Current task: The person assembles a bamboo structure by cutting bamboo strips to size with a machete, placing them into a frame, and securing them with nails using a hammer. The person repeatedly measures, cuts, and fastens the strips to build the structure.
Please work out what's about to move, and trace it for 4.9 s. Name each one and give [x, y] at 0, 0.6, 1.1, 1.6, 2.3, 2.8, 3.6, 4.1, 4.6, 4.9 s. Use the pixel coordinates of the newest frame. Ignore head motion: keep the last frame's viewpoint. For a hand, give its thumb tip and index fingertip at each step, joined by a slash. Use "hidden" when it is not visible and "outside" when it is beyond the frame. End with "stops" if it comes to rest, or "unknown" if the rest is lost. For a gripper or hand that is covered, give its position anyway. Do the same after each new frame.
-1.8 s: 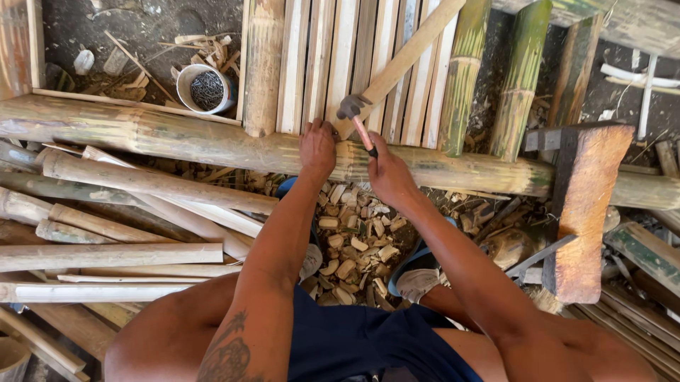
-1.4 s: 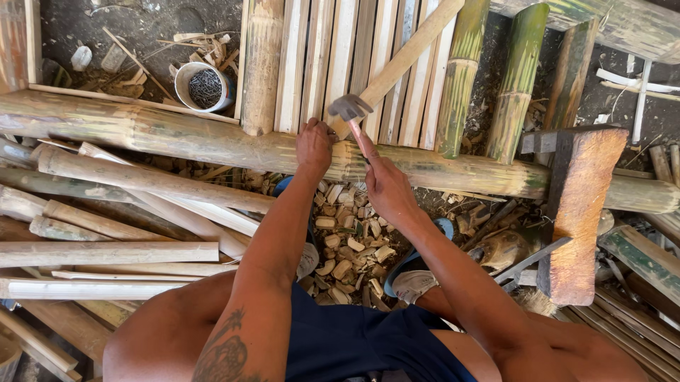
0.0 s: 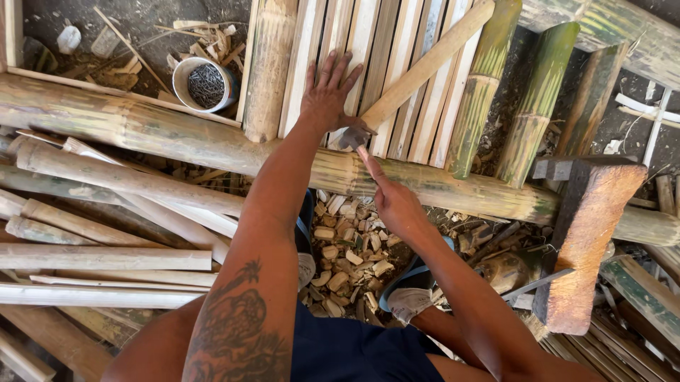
claw hammer: [363, 155] [361, 164] [363, 166] [340, 213] hidden hidden hidden hidden [375, 210] [375, 210]
brownish flat bamboo strip: [133, 178] [133, 178] [133, 178] [133, 178] [133, 178] [126, 197] [128, 181] [130, 167] [246, 141] [358, 92]
left hand: [361, 129]/[358, 66] [361, 133]/[354, 68] [356, 133]/[347, 68] [168, 116]/[150, 81] [180, 223]/[187, 203] [176, 231]/[194, 212] [179, 234]/[191, 212] [182, 219]/[195, 197] [257, 131]/[266, 119] [312, 97]/[328, 87]
right hand: [381, 200]/[377, 158] [381, 199]/[370, 165] [375, 195]/[366, 167] [355, 224]/[345, 210] [290, 222]/[279, 215] [285, 222]/[278, 214] [309, 207]/[301, 200] [297, 211]/[292, 204] [362, 120]/[358, 115] [483, 69]/[498, 41]

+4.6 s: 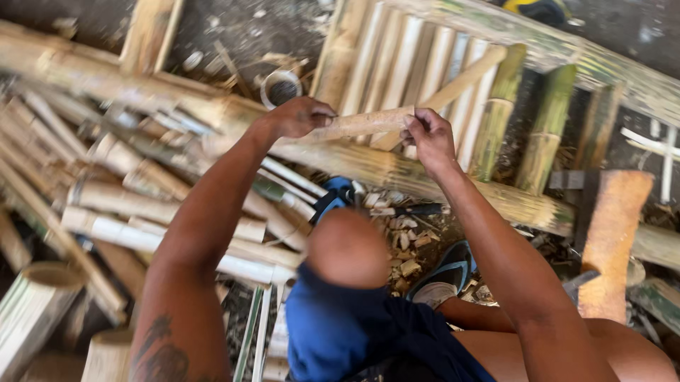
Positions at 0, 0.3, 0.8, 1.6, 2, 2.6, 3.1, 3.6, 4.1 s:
blue-handled machete: [576, 283] hidden hidden hidden hidden [600, 284] [642, 308] outside outside
brownish flat bamboo strip: [319, 128] [408, 99] [441, 82] [441, 87] [456, 84] [531, 182] [554, 205] [561, 204] [565, 209]
left hand: [329, 121]/[335, 116] [371, 102]/[383, 97] [417, 93]/[424, 81] [419, 107]/[420, 91] [426, 111]/[425, 92] [519, 189]/[537, 183] [553, 212]/[561, 211] [564, 213]/[566, 213] [569, 218]/[572, 220]
right hand: [409, 117]/[406, 115] [508, 85]/[520, 66] [516, 137]/[513, 132] [496, 166]/[493, 163] [497, 168]/[495, 166] [534, 288]/[552, 301] [553, 313]/[566, 320] [654, 327]/[673, 334] [632, 321]/[642, 327]

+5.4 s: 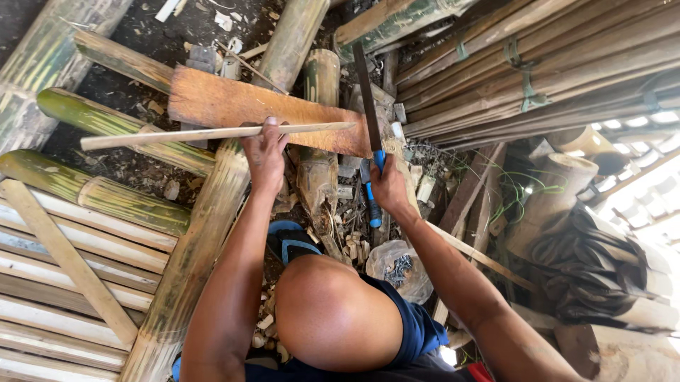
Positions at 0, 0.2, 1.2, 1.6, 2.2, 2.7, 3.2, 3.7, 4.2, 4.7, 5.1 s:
blue-handled machete: [369, 109] [365, 77] [367, 71] [348, 105] [358, 84] [348, 107] [356, 105] [349, 110] [343, 90] [319, 125] [319, 125]
brownish flat bamboo strip: [221, 134] [218, 136] [222, 138] [225, 137] [245, 114] [251, 111] [264, 125] [264, 85] [249, 72] [2, 205] [22, 240]
left hand: [273, 120]/[259, 116] [267, 128]/[247, 119] [271, 129]/[258, 120] [277, 129]/[262, 123] [316, 120]/[314, 113] [323, 122]/[321, 112] [323, 121]/[323, 115] [326, 112]/[327, 99] [312, 114]/[308, 94] [32, 267]/outside [22, 302]/outside
right hand: [373, 164]/[384, 159] [379, 155]/[388, 143] [380, 146]/[392, 143] [361, 165]/[372, 158] [368, 157]/[380, 142] [365, 158]/[377, 149] [360, 162]/[370, 157] [363, 155]/[373, 149] [356, 163]/[368, 149] [232, 159]/[215, 134] outside

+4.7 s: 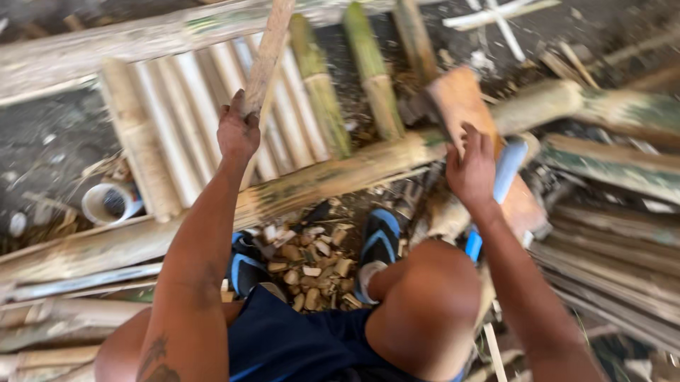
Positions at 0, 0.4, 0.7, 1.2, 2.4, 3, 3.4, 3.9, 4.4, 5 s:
claw hammer: hidden [290, 221] hidden hidden hidden hidden hidden [265, 246] [252, 163] [304, 54]
brownish flat bamboo strip: [265, 69] [239, 96] [246, 109] stops
left hand: [252, 117]/[240, 91] [219, 131]/[208, 109] [204, 181]/[200, 162] [203, 193]/[203, 170] [202, 193]/[202, 174] [203, 191]/[203, 173] [180, 195]/[180, 181] [109, 213]/[113, 212] [119, 205]/[121, 197] [203, 51]/[202, 45]
right hand: [452, 149]/[463, 126] [274, 55]/[279, 27] [263, 49]/[275, 15] [265, 53]/[273, 23] [267, 52]/[273, 24] [269, 52]/[277, 24] [265, 95]/[268, 78] [298, 240]/[277, 233] [279, 176]/[268, 167] [316, 78]/[316, 63]

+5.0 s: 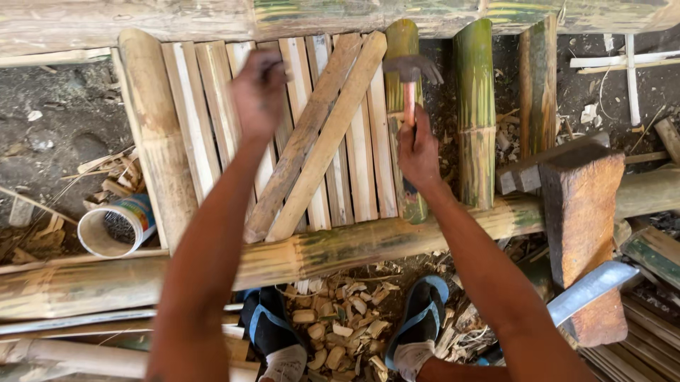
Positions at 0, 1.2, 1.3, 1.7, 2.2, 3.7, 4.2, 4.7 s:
claw hammer: [409, 101] [397, 63] [396, 66] [400, 58] [391, 45] [306, 214] [283, 220] [292, 218]
left hand: [280, 66]/[282, 61] [344, 90]/[328, 62] [342, 98]/[327, 74] [341, 90]/[329, 70] [340, 92]/[328, 70] [262, 226]/[246, 219] [256, 219]/[251, 211] [148, 198]/[145, 193]
right hand: [409, 128]/[414, 107] [403, 107]/[406, 54] [404, 114]/[407, 65] [409, 108]/[415, 63] [389, 92]/[395, 47] [321, 245]/[312, 208] [307, 251]/[284, 219] [311, 247]/[289, 216]

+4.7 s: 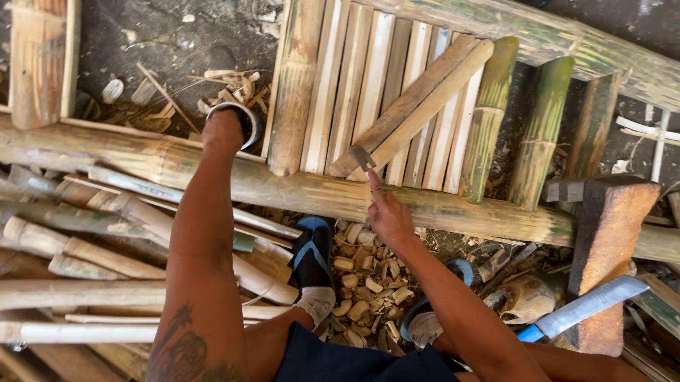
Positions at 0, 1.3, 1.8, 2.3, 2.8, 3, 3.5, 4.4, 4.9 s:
claw hammer: [370, 173] [362, 174] [350, 188] [371, 179] [375, 184] [356, 184] [366, 191] [390, 201] [361, 187]
left hand: [232, 126]/[229, 122] [327, 177]/[327, 169] [328, 174]/[324, 162] [323, 177]/[330, 170] [355, 154]/[361, 108] [354, 154]/[360, 108] [351, 155]/[356, 107] [356, 157]/[358, 108] [354, 150]/[356, 110]
right hand: [374, 205]/[372, 168] [367, 203]/[365, 165] [361, 222]/[358, 183] [373, 213]/[376, 174] [376, 216]/[381, 182] [365, 221]/[365, 185] [366, 219]/[366, 183] [372, 217]/[386, 189] [374, 218]/[369, 184]

